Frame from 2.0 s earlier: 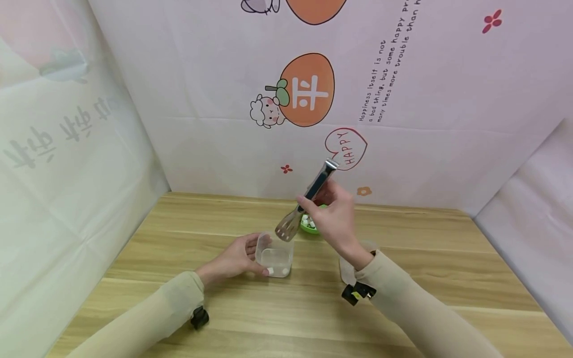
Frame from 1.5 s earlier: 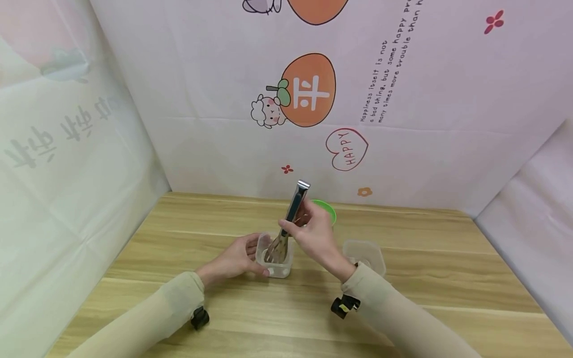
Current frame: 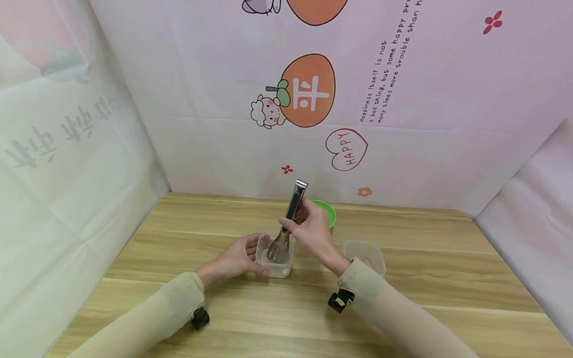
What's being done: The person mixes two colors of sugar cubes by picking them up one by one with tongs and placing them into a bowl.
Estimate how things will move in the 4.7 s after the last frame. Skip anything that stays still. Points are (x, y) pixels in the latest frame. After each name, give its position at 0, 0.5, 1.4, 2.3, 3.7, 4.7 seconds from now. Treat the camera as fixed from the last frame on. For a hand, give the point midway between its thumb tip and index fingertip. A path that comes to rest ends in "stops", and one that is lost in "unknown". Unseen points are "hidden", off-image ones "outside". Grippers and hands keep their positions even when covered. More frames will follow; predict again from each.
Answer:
metal tongs with dark grips: (289, 221) (284, 225) (301, 204) (330, 182) (314, 189) (280, 223)
right hand: (290, 217) (285, 222) (303, 198) (334, 175) (315, 184) (279, 221)

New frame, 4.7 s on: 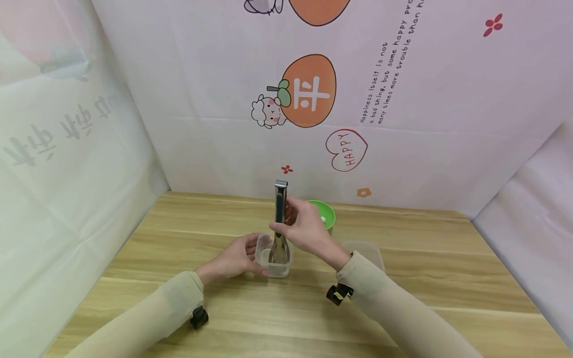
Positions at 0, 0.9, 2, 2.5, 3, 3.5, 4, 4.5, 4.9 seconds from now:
metal tongs with dark grips: (280, 223) (280, 224) (285, 221) (287, 223) (294, 216) (319, 197) (336, 185) (334, 188) (341, 187)
right hand: (279, 221) (279, 223) (285, 217) (287, 219) (295, 212) (322, 192) (338, 179) (338, 182) (346, 178)

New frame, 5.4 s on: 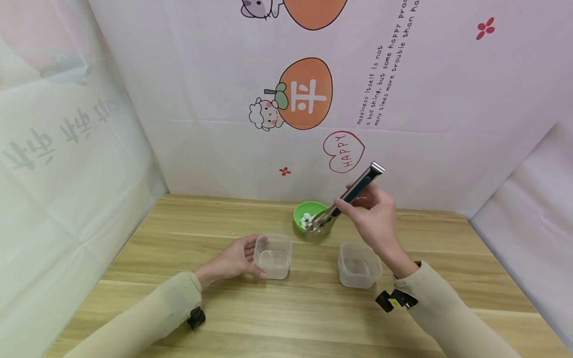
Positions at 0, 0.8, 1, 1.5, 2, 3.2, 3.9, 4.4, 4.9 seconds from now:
metal tongs with dark grips: (344, 200) (353, 229) (353, 237) (356, 237) (358, 239) (348, 237) (392, 245) (423, 257) (426, 267)
left hand: (270, 255) (258, 234) (254, 229) (261, 229) (262, 227) (265, 225) (257, 233) (256, 236) (257, 239)
right hand: (347, 194) (356, 218) (355, 230) (356, 233) (359, 238) (371, 267) (409, 263) (441, 272) (447, 280)

